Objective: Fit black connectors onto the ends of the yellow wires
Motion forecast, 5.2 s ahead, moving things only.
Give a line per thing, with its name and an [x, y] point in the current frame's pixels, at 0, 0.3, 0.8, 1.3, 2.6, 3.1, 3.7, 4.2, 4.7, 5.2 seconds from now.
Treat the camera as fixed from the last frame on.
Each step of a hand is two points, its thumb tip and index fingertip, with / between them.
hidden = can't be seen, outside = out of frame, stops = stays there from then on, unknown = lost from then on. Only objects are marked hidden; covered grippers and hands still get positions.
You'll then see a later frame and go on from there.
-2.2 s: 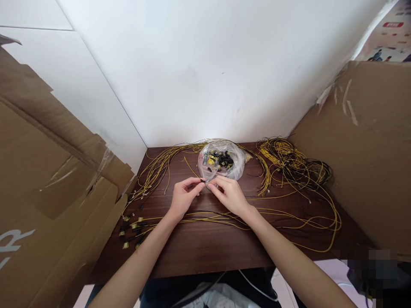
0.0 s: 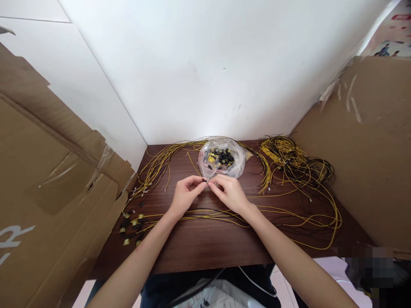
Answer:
single yellow wire: [196, 171] [200, 171] [201, 172] [198, 171] [196, 171] [210, 173] [201, 171] stops

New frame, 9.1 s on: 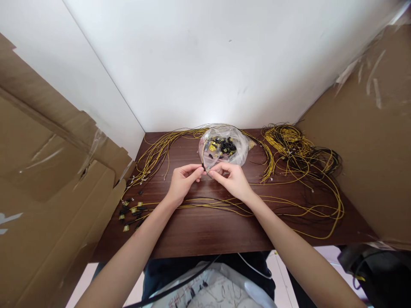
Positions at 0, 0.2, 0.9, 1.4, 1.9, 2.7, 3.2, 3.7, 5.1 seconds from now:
single yellow wire: [203, 158] [206, 160] [199, 159] [200, 161] [197, 160] [195, 161] [194, 161] stops

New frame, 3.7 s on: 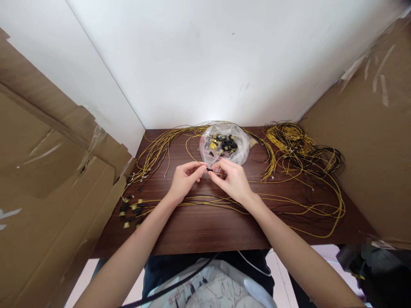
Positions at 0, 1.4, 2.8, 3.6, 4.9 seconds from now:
right hand: [211, 173]/[212, 173] [211, 173]/[212, 173] [214, 170]/[213, 174] [214, 171]/[213, 174] [215, 163]/[217, 175]

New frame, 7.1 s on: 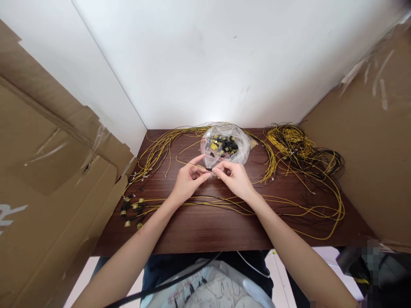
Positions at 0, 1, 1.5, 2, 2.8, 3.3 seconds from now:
small black connector: [209, 169] [219, 159] [213, 165] [211, 167] [213, 164] [213, 165]
single yellow wire: [195, 165] [202, 152] [197, 161] [195, 164] [198, 160] [197, 160]
right hand: [214, 169]/[214, 175] [222, 159]/[222, 165] [216, 165]/[217, 170] [214, 167]/[216, 173] [217, 164]/[218, 172] [224, 162]/[219, 164]

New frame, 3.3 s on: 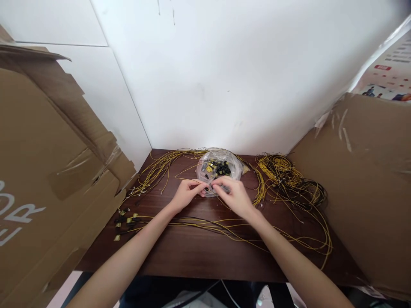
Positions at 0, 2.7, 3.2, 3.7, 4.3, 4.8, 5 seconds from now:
left hand: [208, 185]/[210, 189] [210, 189]/[212, 193] [210, 188]/[212, 193] [207, 181]/[210, 184] [211, 187]/[212, 183] [212, 192]/[213, 188] [211, 191]/[211, 187]

